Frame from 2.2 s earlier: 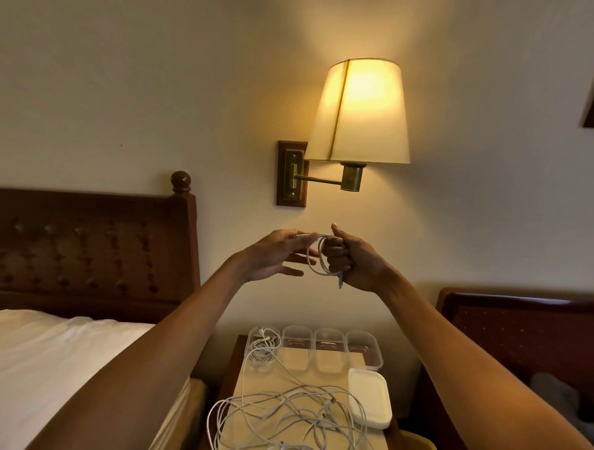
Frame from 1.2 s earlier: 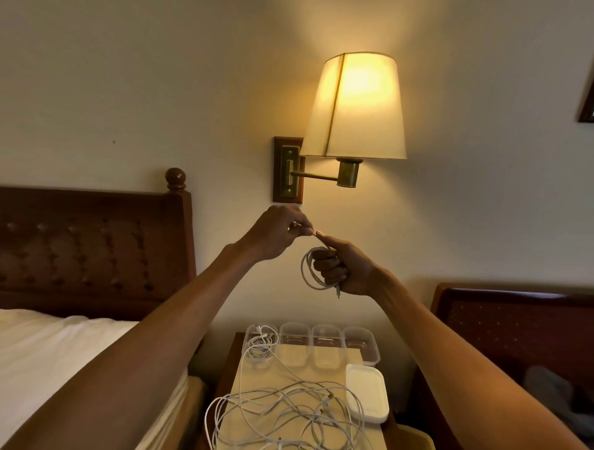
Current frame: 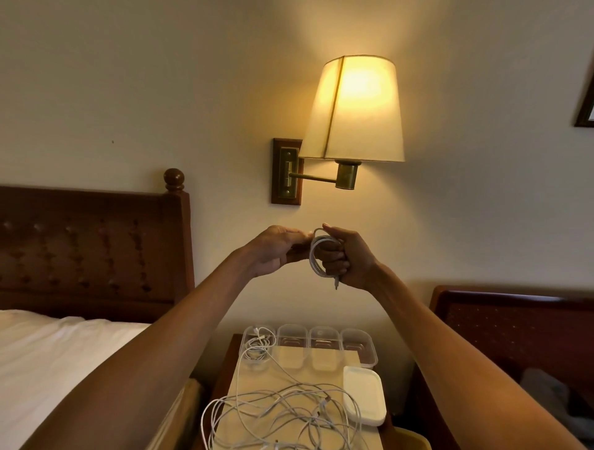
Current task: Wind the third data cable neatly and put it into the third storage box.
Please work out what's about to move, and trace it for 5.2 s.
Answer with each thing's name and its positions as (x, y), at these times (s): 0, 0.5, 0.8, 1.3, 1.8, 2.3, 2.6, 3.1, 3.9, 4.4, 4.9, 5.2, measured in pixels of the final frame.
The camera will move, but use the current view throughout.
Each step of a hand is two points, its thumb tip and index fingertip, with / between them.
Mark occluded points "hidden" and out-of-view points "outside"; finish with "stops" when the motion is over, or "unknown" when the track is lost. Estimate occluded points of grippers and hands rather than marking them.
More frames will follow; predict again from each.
thin white data cable: (319, 255) (324, 264) (322, 261) (329, 258) (322, 252) (310, 248) (318, 251) (326, 268) (316, 250) (320, 250) (318, 257) (318, 263)
left hand: (312, 236)/(318, 242) (316, 260)/(316, 255) (312, 254)/(313, 250) (326, 258)/(332, 241) (312, 229)/(314, 227) (275, 218)/(275, 216) (293, 247)/(298, 243) (283, 243)/(289, 241) (296, 254)/(302, 249) (310, 244)/(313, 248) (320, 256)/(313, 254) (313, 274)/(311, 259)
right hand: (324, 229)/(328, 251) (323, 238)/(328, 258) (321, 232)/(314, 254) (339, 227)/(329, 251) (334, 230)/(327, 253) (321, 231)/(314, 248) (331, 233)/(324, 244) (328, 247)/(324, 264) (330, 234)/(320, 246) (333, 235)/(322, 244) (331, 241)/(318, 252) (328, 244)/(317, 257)

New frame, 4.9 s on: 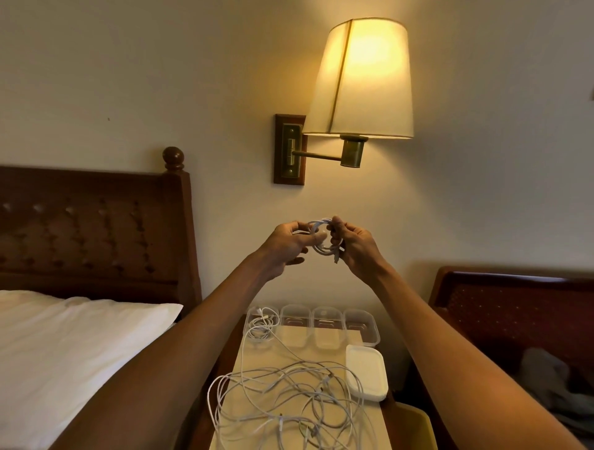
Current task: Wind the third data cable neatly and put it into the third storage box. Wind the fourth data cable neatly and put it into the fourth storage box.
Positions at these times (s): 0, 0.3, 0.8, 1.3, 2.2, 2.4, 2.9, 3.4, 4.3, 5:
thin white data cable: (323, 237) (322, 242) (321, 248) (309, 246) (314, 255) (310, 286) (294, 313) (289, 326) hidden (294, 328)
long white USB cable: (262, 328) (262, 328) (262, 328) (262, 328) (262, 328) (262, 328) (262, 328) (264, 324) (276, 280) (298, 180)
left hand: (324, 235)/(318, 233) (317, 253)/(315, 238) (313, 264)/(314, 251) (301, 250)/(303, 249) (276, 256)/(279, 257) (264, 286)/(265, 286) (264, 313)/(266, 315) (261, 319)/(262, 318) (274, 285)/(274, 281) (242, 198)/(249, 205)
right hand: (336, 220)/(323, 231) (333, 223)/(321, 236) (329, 228)/(321, 239) (320, 233)/(316, 245) (328, 261)/(318, 257) (325, 287)/(316, 285) (301, 310)/(303, 314) (298, 321)/(300, 315) (287, 303)/(278, 311) (363, 198)/(361, 201)

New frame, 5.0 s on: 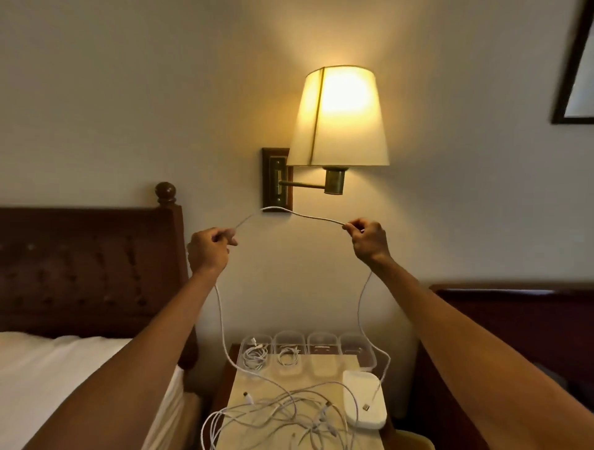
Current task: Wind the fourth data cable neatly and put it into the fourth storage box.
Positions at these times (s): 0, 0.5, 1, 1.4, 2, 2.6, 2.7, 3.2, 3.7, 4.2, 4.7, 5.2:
long white USB cable: (283, 210) (254, 202) (265, 189) (262, 253) (258, 273) (265, 269) (274, 277) (266, 289) (273, 301) (271, 313) (268, 322) (245, 293)
left hand: (231, 229)/(238, 236) (253, 233)/(241, 226) (252, 187)/(259, 190) (279, 220)/(280, 202) (286, 217)/(287, 210) (286, 219)/(281, 195) (294, 212)/(293, 199) (262, 198)/(263, 203) (288, 207)/(293, 211) (296, 253)/(304, 257) (313, 274)/(322, 268) (305, 229)/(308, 227)
right hand: (345, 224)/(344, 227) (323, 191)/(323, 192) (304, 193)/(308, 215) (292, 194)/(291, 208) (294, 203)/(299, 221) (305, 193)/(304, 210) (302, 194)/(301, 211) (311, 201)/(308, 217) (321, 202)/(316, 215) (330, 212)/(317, 210) (321, 235)/(326, 229) (317, 237)/(300, 259)

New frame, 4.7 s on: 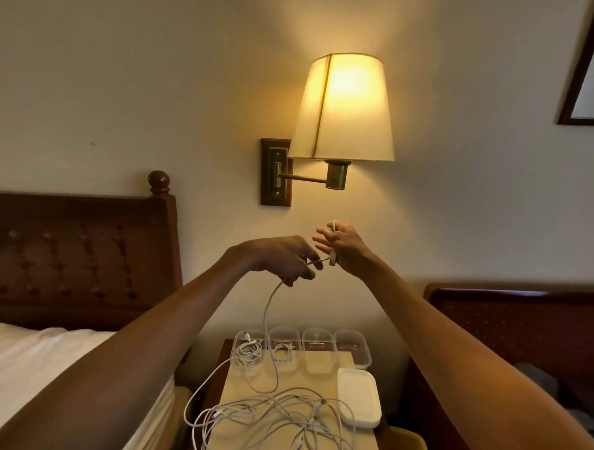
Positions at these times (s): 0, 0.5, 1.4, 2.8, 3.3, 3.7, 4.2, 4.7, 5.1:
long white USB cable: (265, 320) (242, 291) (256, 291) (303, 251) (321, 283) (313, 269) (303, 270) (313, 249) (323, 255)
left hand: (314, 272)/(323, 266) (307, 225)/(309, 223) (293, 251)/(299, 259) (291, 248)/(299, 254) (321, 284)/(325, 297) (308, 269)/(308, 276) (292, 236)/(293, 236) (286, 258)/(291, 269) (308, 272)/(309, 287)
right hand: (322, 232)/(327, 225) (319, 234)/(301, 256) (313, 218)/(294, 223) (320, 239)/(305, 248) (339, 222)/(315, 241) (313, 237)/(299, 264) (303, 263)/(289, 282) (315, 224)/(293, 230) (323, 231)/(311, 243)

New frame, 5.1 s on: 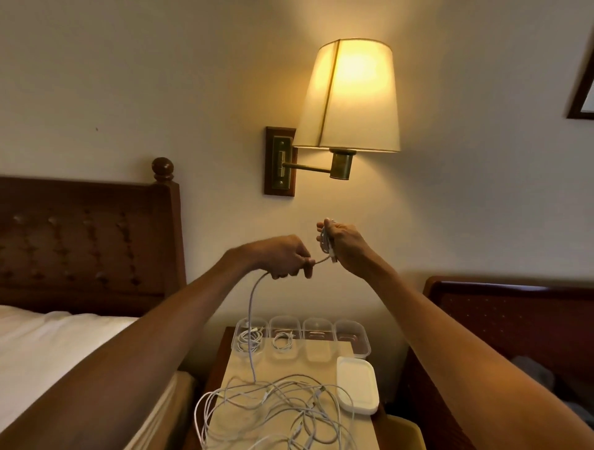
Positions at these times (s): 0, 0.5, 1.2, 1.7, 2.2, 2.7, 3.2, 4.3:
long white USB cable: (326, 244) (305, 253) (316, 236) (310, 274) (313, 241) (319, 238) (320, 271) (324, 237)
left hand: (311, 260)/(311, 275) (289, 223)/(283, 221) (303, 257)/(306, 270) (299, 250)/(295, 246) (280, 235)/(288, 242) (309, 273)/(314, 284) (308, 250)/(306, 255) (302, 286)/(316, 279)
right hand: (326, 221)/(315, 232) (301, 230)/(286, 256) (319, 217)/(306, 222) (305, 255)/(290, 273) (318, 217)/(311, 231) (313, 214)/(299, 228) (311, 255)/(304, 280) (329, 214)/(306, 223)

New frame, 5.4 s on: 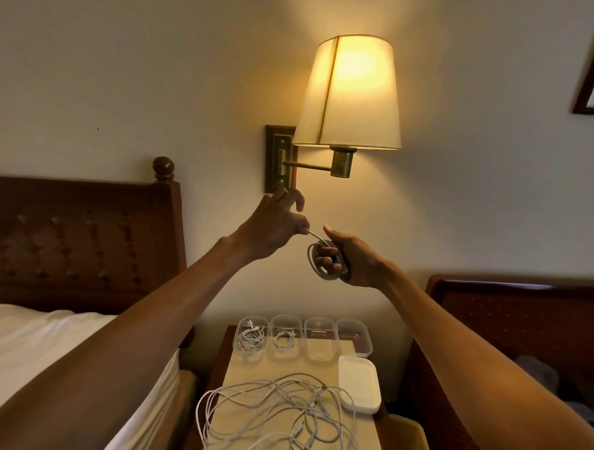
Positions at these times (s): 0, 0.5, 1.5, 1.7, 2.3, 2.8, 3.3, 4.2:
long white USB cable: (322, 258) (323, 245) (332, 250) (332, 250) (328, 248) (327, 248) (327, 253) (310, 255)
left hand: (303, 231)/(306, 228) (309, 227)/(319, 227) (329, 249)/(321, 227) (335, 254)/(336, 234) (321, 239)/(324, 234) (296, 234)/(302, 226) (324, 260)/(312, 257) (301, 255)/(298, 254)
right hand: (325, 228)/(325, 254) (330, 211)/(313, 235) (339, 220)/(331, 234) (337, 223)/(329, 229) (335, 225)/(327, 243) (336, 228)/(334, 257) (338, 232)/(327, 241) (319, 254)/(313, 254)

